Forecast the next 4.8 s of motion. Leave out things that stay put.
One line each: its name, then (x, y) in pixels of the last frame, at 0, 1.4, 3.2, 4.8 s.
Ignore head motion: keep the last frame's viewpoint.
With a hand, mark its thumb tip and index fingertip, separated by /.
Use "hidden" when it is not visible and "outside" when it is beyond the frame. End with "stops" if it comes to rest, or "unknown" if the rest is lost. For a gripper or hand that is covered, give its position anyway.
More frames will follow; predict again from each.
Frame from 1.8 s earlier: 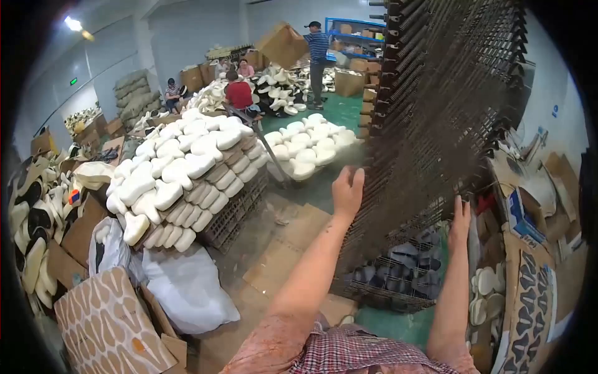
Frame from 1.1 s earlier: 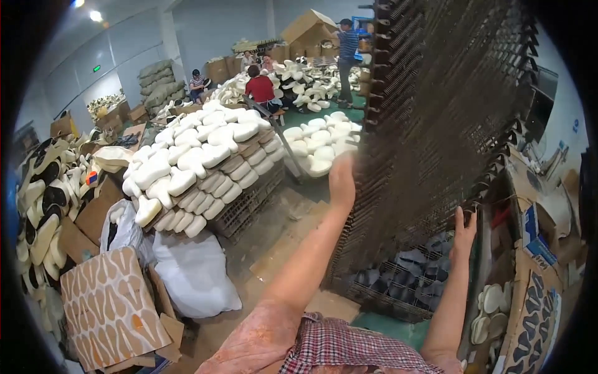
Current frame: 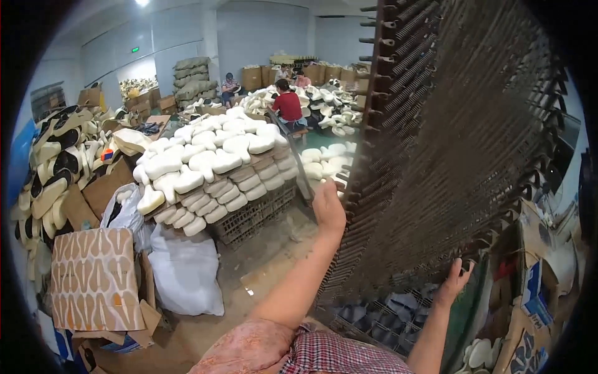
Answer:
metal wire drying rack: (435, 182) (425, 250) stops
left hand: (328, 183)/(337, 188) (275, 303)/(272, 305) outside unknown
right hand: (459, 261)/(472, 253) (425, 299)/(423, 295) unknown

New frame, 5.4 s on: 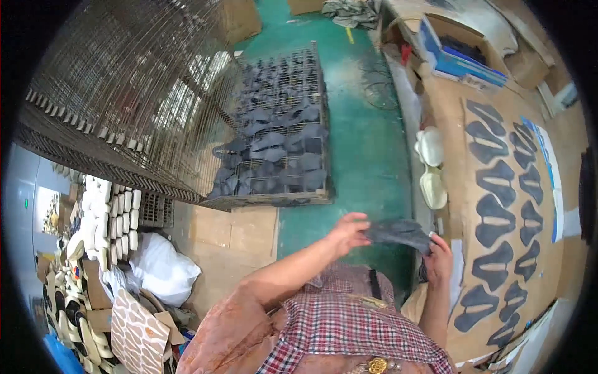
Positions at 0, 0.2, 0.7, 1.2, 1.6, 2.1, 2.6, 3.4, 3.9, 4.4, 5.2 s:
metal wire drying rack: (201, 122) (201, 122) (201, 122) (201, 122) (201, 122) (201, 122) (245, 157) (248, 148) (239, 159) stops
dark grey shoe upper piece: (400, 234) (339, 204) (252, 139) (229, 128) (226, 164) stops
dark grey shoe upper piece: (475, 308) (475, 308) (475, 308) (475, 308) (475, 308) (475, 308) (475, 308) (475, 308) (475, 308) (475, 308) (481, 281)
left hand: (369, 225)/(369, 218) (307, 194)/(309, 192) (232, 141)/(230, 139) (217, 143)/(217, 141) (217, 146)/(216, 148) (280, 209)/(281, 208) (299, 222)/(301, 213) (294, 241)/(296, 231) (309, 243)/(308, 234) (455, 260)/(456, 258) (494, 269)/(498, 264)
right hand: (433, 246)/(433, 237) (374, 202)/(373, 195) (270, 131)/(269, 128) (240, 124)/(242, 123) (275, 149)/(277, 150) (340, 201)/(342, 200) (329, 206)/(327, 213) (324, 230)/(326, 235) (389, 247)/(390, 240) (490, 304)/(493, 305) (474, 305)/(477, 296)

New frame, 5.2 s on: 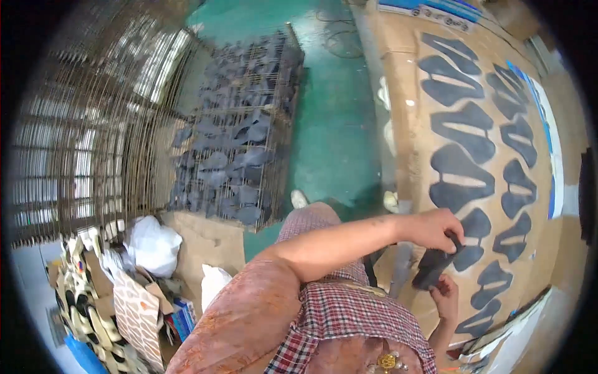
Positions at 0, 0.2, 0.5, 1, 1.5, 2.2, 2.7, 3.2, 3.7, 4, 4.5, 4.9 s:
metal wire drying rack: (173, 136) (173, 136) (173, 136) (192, 154) (148, 132) (140, 94) (137, 123) (200, 116) stops
dark grey shoe upper piece: (435, 262) (408, 203) (368, 183) (350, 177) (343, 151) (290, 105) (282, 100) (264, 92) (228, 98) (253, 94) (263, 86) (265, 63)
left hand: (447, 254)/(456, 246) (383, 186)/(390, 178) (286, 165)/(294, 165) (264, 196)/(265, 193) (191, 185)/(196, 181) (89, 165)/(92, 164) (92, 167)/(95, 166) (102, 178)/(103, 176) (214, 141)/(229, 138) (234, 116)/(247, 108) (255, 101)/(256, 105) (272, 90)/(272, 86)
right hand: (431, 289)/(436, 278) (430, 237)/(430, 230) (384, 182)/(375, 173) (373, 173)/(365, 165) (362, 145)/(354, 135) (307, 90)/(300, 81) (296, 78)/(288, 71) (280, 72)/(273, 64) (237, 72)/(233, 69) (260, 72)/(257, 71) (269, 63)/(268, 62) (255, 47)/(251, 49)

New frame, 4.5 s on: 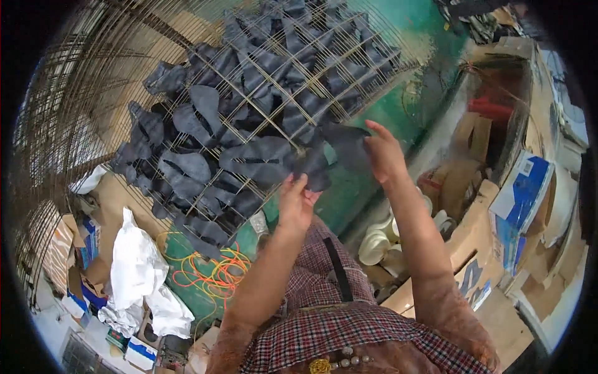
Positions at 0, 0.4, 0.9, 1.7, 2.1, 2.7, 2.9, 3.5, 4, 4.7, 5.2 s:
dark grey shoe upper piece: (332, 154) (373, 160) (391, 178) (368, 170) (311, 130) (300, 122) (309, 119) stops
left hand: (307, 176)/(301, 170) (340, 197)/(344, 184) (329, 145)/(345, 152) (342, 165)/(343, 164) (289, 127)/(288, 129) (258, 119)/(255, 117) (260, 152)/(259, 148) (288, 232)/(290, 227) (349, 334)/(350, 331) (351, 354)/(348, 352) (361, 364)/(358, 363)
right hand: (372, 139)/(370, 126) (396, 138)/(385, 118) (423, 180)/(409, 154) (394, 168)/(388, 157) (344, 113)/(340, 108) (329, 104)/(328, 90) (352, 150)/(351, 138) (362, 319)/(364, 314) (337, 350)/(340, 348) (345, 362)/(339, 358) (362, 365)/(364, 364)

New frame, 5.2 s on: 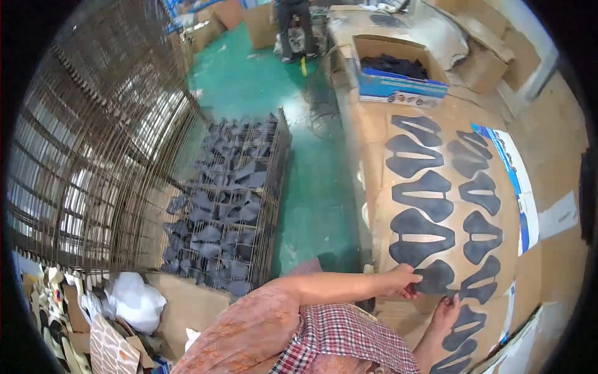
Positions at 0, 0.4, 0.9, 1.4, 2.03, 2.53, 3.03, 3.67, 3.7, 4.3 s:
dark grey shoe upper piece: (435, 279) (377, 205) (258, 145) stops
dark grey shoe upper piece: (455, 358) (455, 358) (455, 358) (455, 358) (455, 358) (455, 358) (455, 358) (459, 361) (459, 362) (487, 324)
left hand: (420, 276)/(420, 282) (340, 202)/(347, 206) (251, 160)/(253, 161) (282, 162)/(286, 165) (267, 226)/(268, 228) (324, 229)/(324, 231) (448, 336)/(445, 334) (453, 368)/(447, 372) (454, 368)/(449, 372) (478, 315)/(476, 321)
right hand: (454, 296)/(455, 294) (402, 189)/(407, 183) (261, 129)/(260, 129) (277, 135)/(279, 134) (328, 211)/(329, 208) (435, 335)/(437, 334) (436, 368)/(436, 369) outside outside/(451, 373) (502, 324)/(504, 319)

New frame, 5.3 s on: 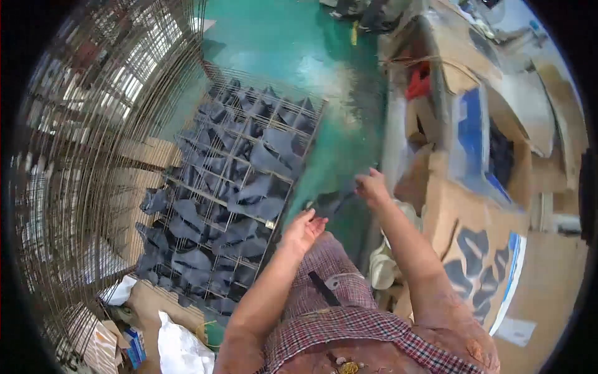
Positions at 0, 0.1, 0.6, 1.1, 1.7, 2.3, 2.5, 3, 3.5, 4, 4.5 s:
dark grey shoe upper piece: (335, 201) (317, 144) (302, 91) (286, 104) (284, 112) (284, 112) hidden hidden hidden hidden hidden
left hand: (311, 210)/(311, 212) (297, 163)/(297, 166) (299, 118)/(297, 123) (306, 125)/(305, 130) (321, 187)/(319, 188) (242, 308)/(240, 309) (256, 296)/(256, 293) (399, 351)/(399, 346) outside outside outside
right hand: (354, 176)/(356, 171) (333, 129)/(334, 126) (306, 81)/(305, 79) (297, 96)/(296, 93) (332, 131)/(331, 128) (361, 299)/(362, 289) (393, 329)/(396, 320) outside outside outside outside

